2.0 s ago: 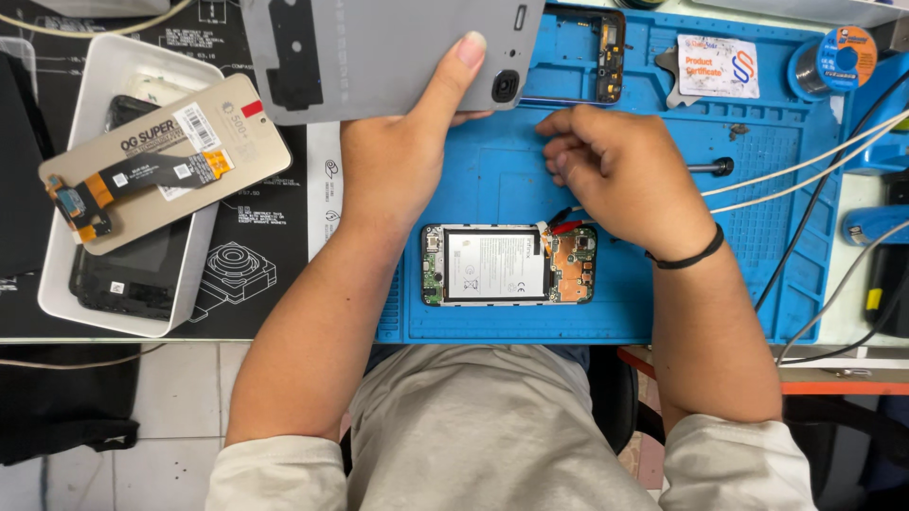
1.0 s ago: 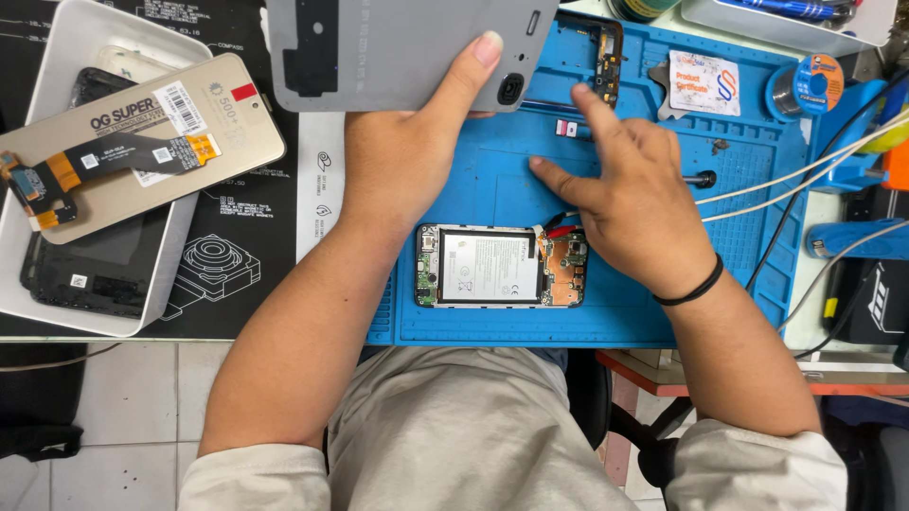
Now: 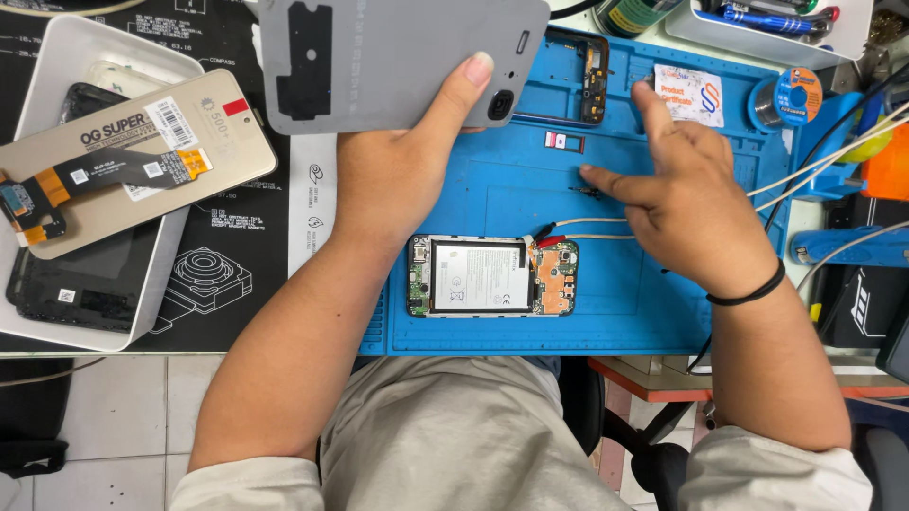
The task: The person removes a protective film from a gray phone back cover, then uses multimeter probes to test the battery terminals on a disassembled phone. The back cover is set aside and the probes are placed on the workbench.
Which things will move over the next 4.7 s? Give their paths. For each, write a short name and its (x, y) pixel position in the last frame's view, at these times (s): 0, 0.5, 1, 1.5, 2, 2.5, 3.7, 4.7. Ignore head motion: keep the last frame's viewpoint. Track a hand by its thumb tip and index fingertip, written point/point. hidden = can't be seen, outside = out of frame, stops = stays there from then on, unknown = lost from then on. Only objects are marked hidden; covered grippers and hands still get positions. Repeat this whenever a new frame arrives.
gray phone back cover: (402, 58) (403, 61) (407, 58) (398, 60) (392, 61) (432, 69) (616, 116) (463, 59)
left hand: (478, 69)/(469, 50) (477, 73)/(468, 53) (477, 74)/(470, 57) (474, 72)/(458, 53) (485, 75)/(463, 58) (500, 100)/(496, 77) (552, 201)/(553, 182) (531, 121)/(528, 97)
right hand: (638, 203)/(586, 178) (595, 202)/(534, 180) (580, 221)/(519, 216) (567, 213)/(505, 198) (709, 171)/(726, 166) (700, 160)/(725, 157) (651, 48)/(665, 20) (566, 150)/(596, 41)

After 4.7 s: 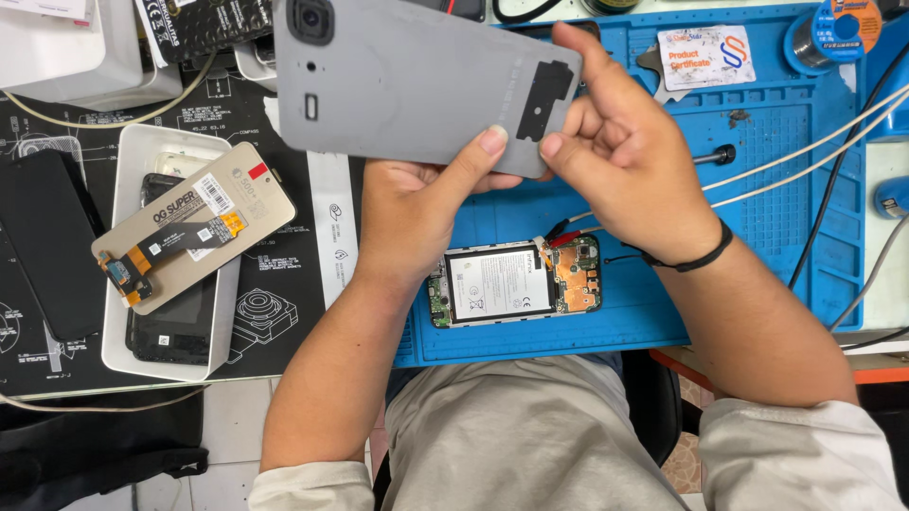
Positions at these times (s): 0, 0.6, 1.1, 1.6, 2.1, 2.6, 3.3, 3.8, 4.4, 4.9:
gray phone back cover: (423, 87) (427, 90) (426, 92) (434, 99) (435, 106) (432, 102) (421, 96) (423, 99) (394, 76) (420, 69)
left hand: (492, 134)/(493, 108) (496, 137)/(494, 106) (497, 138)/(498, 112) (502, 140)/(500, 110) (502, 140)/(502, 114) (500, 139)/(502, 112) (489, 131)/(492, 114) (491, 134)/(493, 116) (464, 123)/(468, 108) (484, 137)/(479, 119)
right hand: (547, 150)/(561, 35) (567, 140)/(561, 42) (552, 159)/(557, 44) (555, 153)/(563, 39) (554, 150)/(564, 39) (556, 147)/(562, 50) (541, 149)/(522, 122) (532, 156)/(520, 121) (638, 157)/(639, 122) (588, 114)/(575, 102)

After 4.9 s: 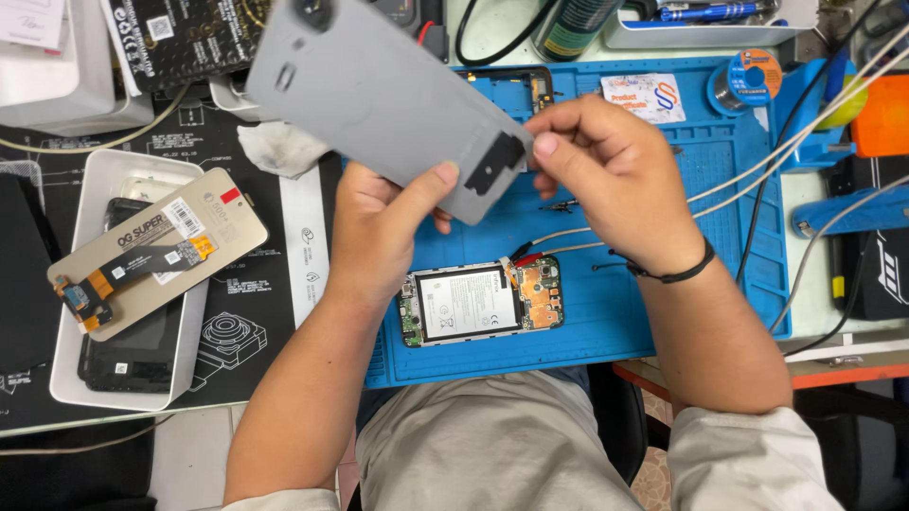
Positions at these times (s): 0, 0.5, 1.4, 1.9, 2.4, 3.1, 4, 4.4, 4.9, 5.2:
gray phone back cover: (386, 102) (442, 106) (475, 142) (461, 170) (445, 203) (451, 220) (452, 222) (461, 230) stops
left hand: (448, 164)/(443, 147) (459, 173)/(461, 148) (477, 192)/(475, 165) (474, 186)/(473, 148) (460, 181)/(461, 159) (466, 196)/(466, 168) (468, 195)/(465, 163) (482, 198)/(484, 167) (484, 200)/(481, 170) (480, 199)/(476, 171)
right hand: (541, 143)/(529, 133) (525, 165)/(516, 159) (516, 158)/(514, 146) (515, 195)/(506, 169) (504, 155)/(509, 113) (509, 143)/(502, 126) (507, 153)/(500, 117) (519, 133)/(508, 126) (521, 133)/(510, 126) (517, 142)/(507, 129)

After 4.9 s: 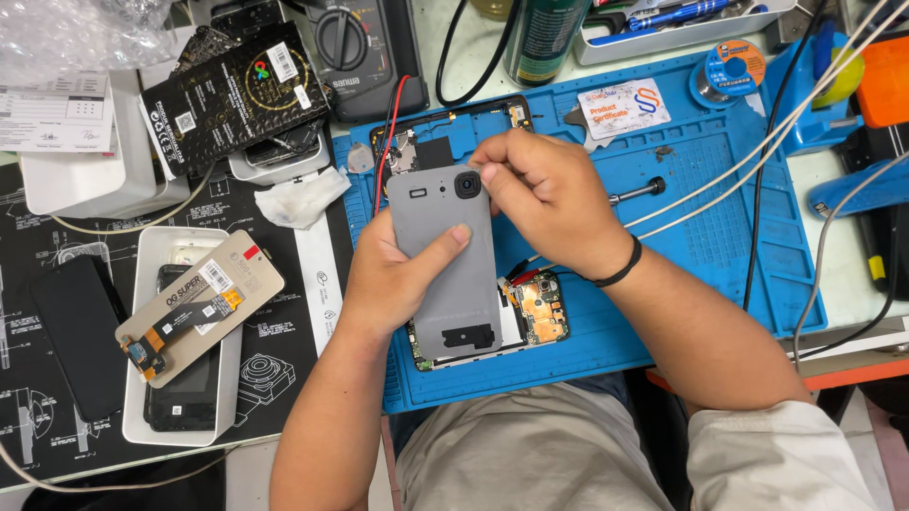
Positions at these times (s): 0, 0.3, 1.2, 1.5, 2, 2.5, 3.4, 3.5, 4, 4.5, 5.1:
gray phone back cover: (446, 261) (443, 261) (446, 266) (448, 261) (433, 253) (397, 202) (367, 171) (368, 172) (378, 167) (378, 166) (368, 167)
left hand: (463, 233)/(460, 206) (460, 232)/(456, 207) (461, 241)/(465, 213) (463, 235)/(455, 211) (450, 224)/(436, 200) (351, 182)/(375, 155) (434, 221)/(441, 204) (433, 220)/(437, 204) (434, 221)/(435, 205) (432, 226)/(436, 208) (429, 218)/(425, 203)
right hand: (486, 170)/(477, 165) (483, 178)/(473, 168) (486, 169)/(482, 180) (491, 153)/(492, 166) (652, 143)/(672, 150) (648, 154)/(674, 145) (465, 199)/(460, 202) (462, 207)/(458, 204) (465, 217)/(452, 198) (463, 213)/(455, 203) (460, 228)/(450, 203)

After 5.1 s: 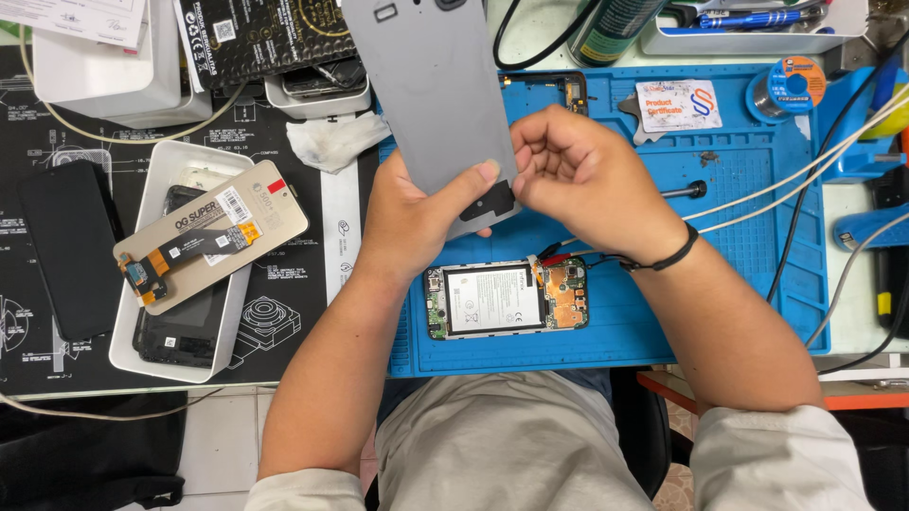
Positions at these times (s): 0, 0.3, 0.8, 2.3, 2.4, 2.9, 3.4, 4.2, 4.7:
gray phone back cover: (433, 102) (431, 99) (405, 90) (420, 105) (418, 104) (414, 105) (432, 99) (457, 117) (443, 126)
left hand: (489, 166)/(484, 151) (488, 164)/(486, 149) (474, 151)/(471, 139) (485, 164)/(476, 147) (484, 164)/(474, 148) (481, 161)/(472, 145) (495, 170)/(485, 153) (496, 173)/(489, 151) (480, 160)/(476, 142)
right hand: (514, 184)/(508, 156) (512, 173)/(504, 147) (510, 193)/(502, 180) (517, 211)/(510, 174) (522, 205)/(516, 181) (525, 201)/(520, 175) (523, 179)/(522, 181) (526, 185)/(500, 174) (559, 195)/(538, 182)

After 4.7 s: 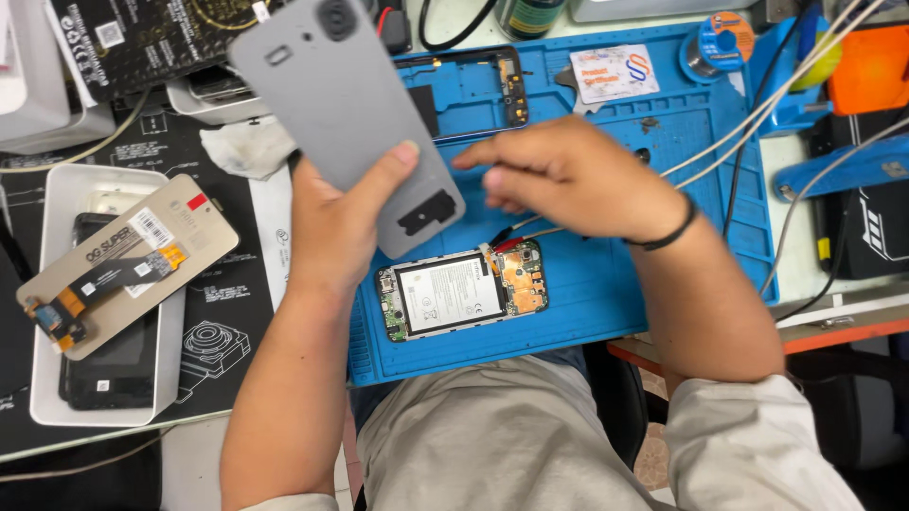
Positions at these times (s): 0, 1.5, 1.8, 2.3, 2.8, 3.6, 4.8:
gray phone back cover: (348, 119) (413, 173) (412, 182) stops
left hand: (405, 150)/(400, 131) (283, 115)/(277, 123) (282, 119)/(279, 132) (245, 156)/(246, 161) (270, 115)/(272, 118) (288, 110)/(287, 113) (252, 101)/(247, 101)
right hand: (495, 178)/(473, 166) (486, 157)/(480, 108) (535, 133)/(525, 121) (470, 177)/(478, 153) (490, 176)/(497, 147) (476, 174)/(480, 150) outside

